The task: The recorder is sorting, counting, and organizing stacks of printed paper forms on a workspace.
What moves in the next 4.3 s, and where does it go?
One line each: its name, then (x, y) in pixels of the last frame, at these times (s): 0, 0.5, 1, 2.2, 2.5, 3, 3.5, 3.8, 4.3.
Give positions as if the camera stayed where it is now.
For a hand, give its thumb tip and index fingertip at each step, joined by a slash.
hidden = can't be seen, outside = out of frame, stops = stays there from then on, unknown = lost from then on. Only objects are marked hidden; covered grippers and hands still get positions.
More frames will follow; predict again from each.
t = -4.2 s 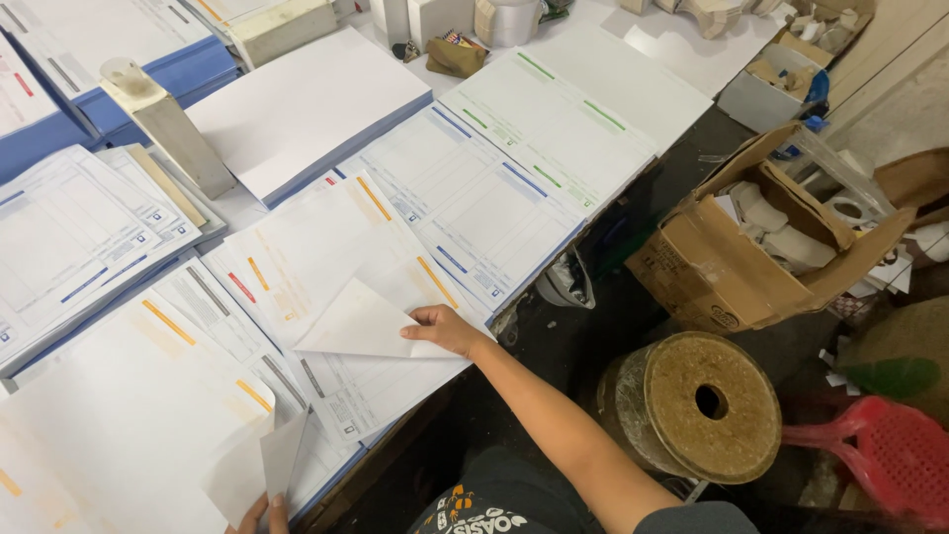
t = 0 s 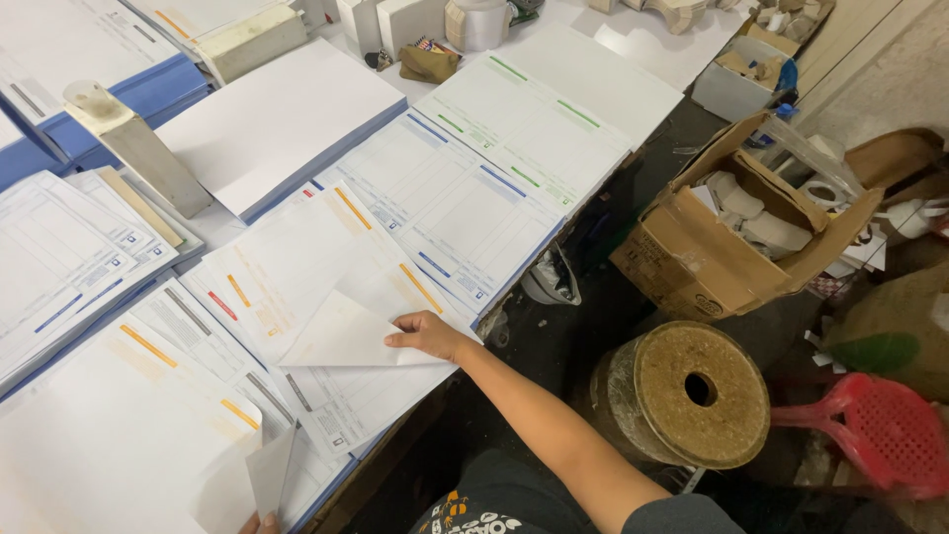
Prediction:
bunch of collated forms with orange-marked top sheet: (320, 282) (320, 280) (316, 285) (299, 287) (315, 307) (314, 291) (317, 302) (308, 301) (310, 286)
second bunch of forms with orange-marked top sheet: hidden hidden (116, 457) (89, 505) (97, 499) (114, 486) (115, 481) (118, 486) (132, 463)
right hand: (386, 341)/(383, 339) (384, 341)/(383, 338) (381, 346)/(380, 342) (398, 320)/(374, 316) (396, 401)/(393, 390) (405, 324)/(407, 308) (397, 394)/(394, 383) (397, 363)/(399, 355) (405, 319)/(406, 316)

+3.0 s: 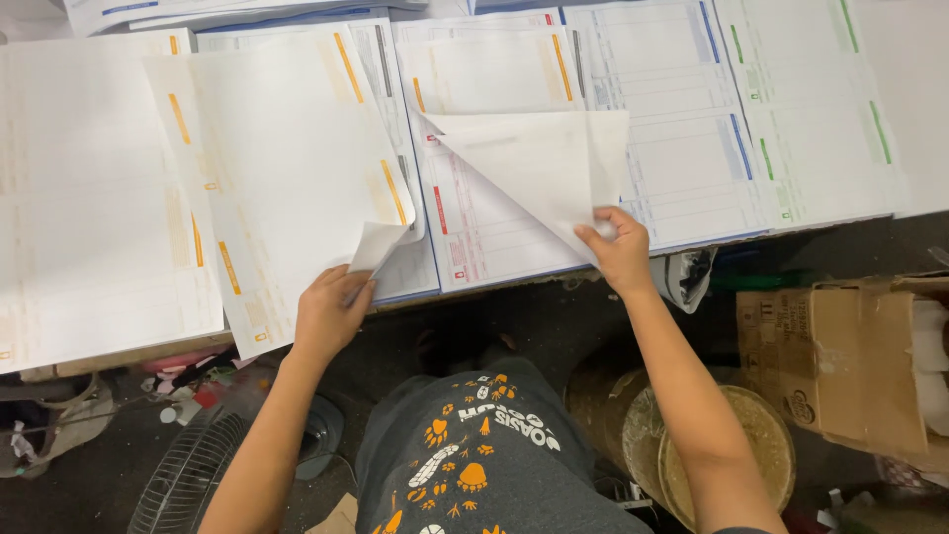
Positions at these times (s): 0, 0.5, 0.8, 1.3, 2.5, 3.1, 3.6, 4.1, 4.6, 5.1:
bunch of collated forms with orange-marked top sheet: (519, 133) (515, 145) (503, 137) (512, 124) (706, 109) (694, 105) (860, 17) (840, 84) (836, 76) (865, 77)
second bunch of forms with orange-marked top sheet: (282, 181) (281, 176) (279, 181) (303, 174) (546, 143) (534, 149) (626, 118) (671, 129) (714, 121) (740, 112)
left hand: (373, 287)/(370, 277) (337, 269)/(338, 267) (337, 272)/(333, 267) (337, 268)/(332, 266) (580, 232)/(569, 229) (560, 233)/(550, 234) (640, 200)/(663, 174) (725, 233)/(727, 218) (747, 206)/(740, 199) (755, 188)/(753, 182)
right hand: (573, 226)/(584, 212) (520, 279)/(523, 268) (535, 252)/(540, 246) (569, 219)/(569, 216) (719, 219)/(717, 215) (715, 210)/(718, 211) (893, 92)/(905, 55) (858, 188)/(849, 174) (868, 178)/(865, 174) (914, 143)/(916, 140)

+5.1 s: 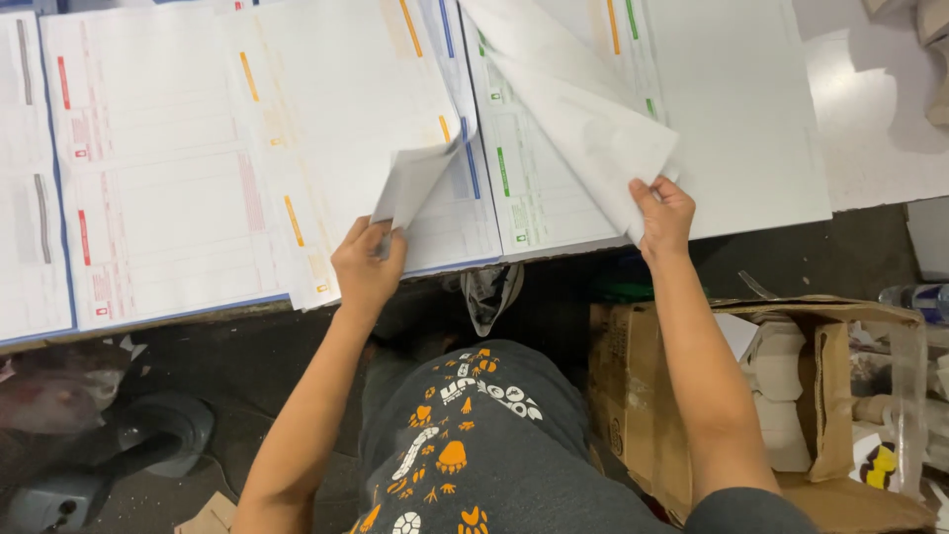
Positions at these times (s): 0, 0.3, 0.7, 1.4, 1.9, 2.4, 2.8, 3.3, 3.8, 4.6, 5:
bunch of collated forms with orange-marked top sheet: (578, 96) (622, 102) (602, 88) (531, 81) (554, 107) (592, 104) (618, 93) (488, 162) (433, 196) (434, 109) (442, 124)
second bunch of forms with orange-marked top sheet: (356, 141) (368, 146) (462, 151) hidden hidden hidden hidden hidden hidden hidden hidden
blue-marked form sheet: hidden hidden hidden (355, 151) (355, 151) (388, 161) (387, 143) (381, 215) stops
left hand: (394, 232)/(390, 224) (423, 251)/(430, 238) (491, 287)/(534, 254) (530, 263)/(539, 234) (545, 227)/(539, 221) (343, 165)/(327, 172) (369, 182)/(353, 208) (371, 171)/(336, 146) (300, 202)/(287, 188) (225, 174)/(218, 169) (244, 163)/(229, 152)
right hand: (632, 180)/(638, 176) (678, 177)/(689, 159) (591, 187)/(580, 166) (607, 189)/(586, 156) (592, 238)/(594, 239) (628, 193)/(632, 196) (672, 180)/(700, 151) (634, 189)/(627, 170) (559, 159)/(560, 129) (657, 164)/(674, 138) (613, 166)/(642, 142)

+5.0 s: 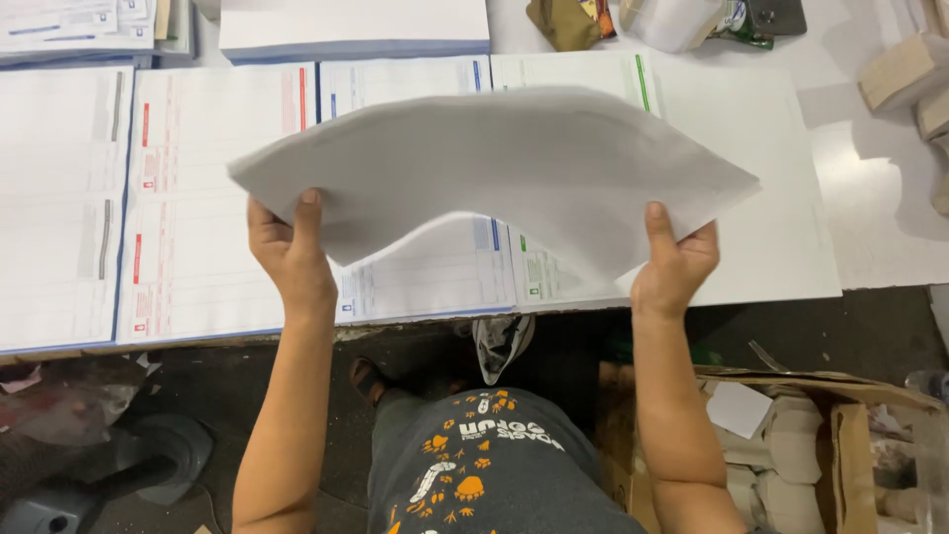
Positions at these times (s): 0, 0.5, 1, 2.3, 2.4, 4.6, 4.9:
bunch of collated forms with orange-marked top sheet: (489, 163) (501, 170) (511, 142) (830, 153) (812, 168) hidden hidden
left hand: (317, 191)/(304, 183) (327, 181)/(323, 176) (343, 179)/(327, 163) outside (612, 47)/(640, 18) outside outside
right hand: (644, 204)/(671, 183) (664, 197)/(673, 175) (660, 188)/(658, 194) (848, 227)/(848, 226) (832, 255)/(831, 262) outside outside

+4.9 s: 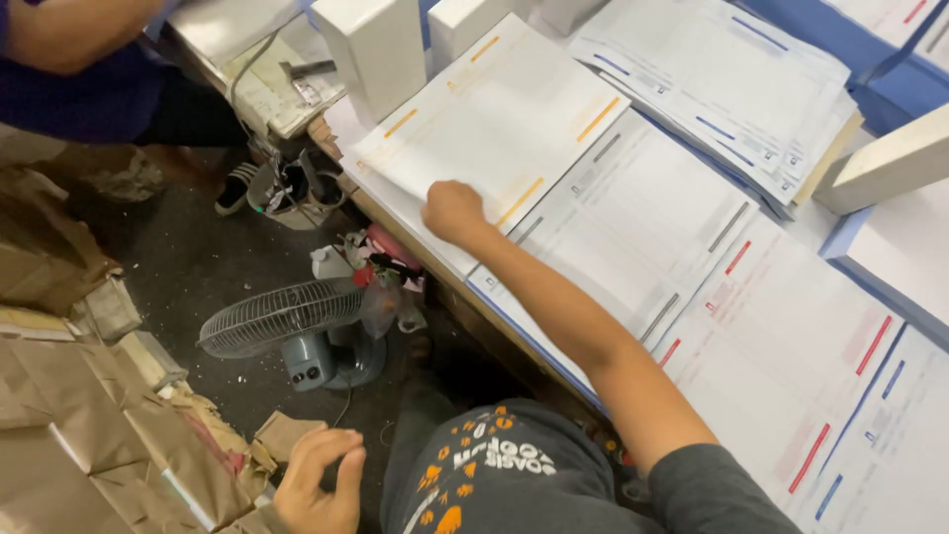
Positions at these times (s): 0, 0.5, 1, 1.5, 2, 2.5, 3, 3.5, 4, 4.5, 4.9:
orange-marked form sheet set: (489, 131) (475, 122) (531, 199) (556, 225) (609, 246) (611, 225) (611, 224) (621, 234) (625, 238) (670, 231) (733, 324)
orange-marked form sheet: hidden (409, 173) (409, 173) (455, 124) (461, 126) (464, 128) (467, 119) (483, 135) (488, 142) (538, 202) (592, 219)
left hand: (363, 448)/(351, 441) (425, 265)/(421, 250) (430, 255)/(438, 243) (428, 242)/(428, 240) (432, 223)/(431, 221) (429, 216)/(432, 218) (393, 168)/(408, 153) (428, 214)/(434, 164) (456, 239)/(470, 194) (518, 330)/(540, 327) (559, 344)/(575, 331)
right hand: (428, 204)/(435, 204) (473, 165)/(477, 126) (498, 336)/(465, 306) (526, 331)/(522, 317) (531, 346)/(531, 336) (548, 326)/(553, 324) (574, 320)/(575, 325) (573, 315)/(580, 325) (587, 313)/(587, 318) (628, 359)/(624, 321) (659, 430)/(668, 412)

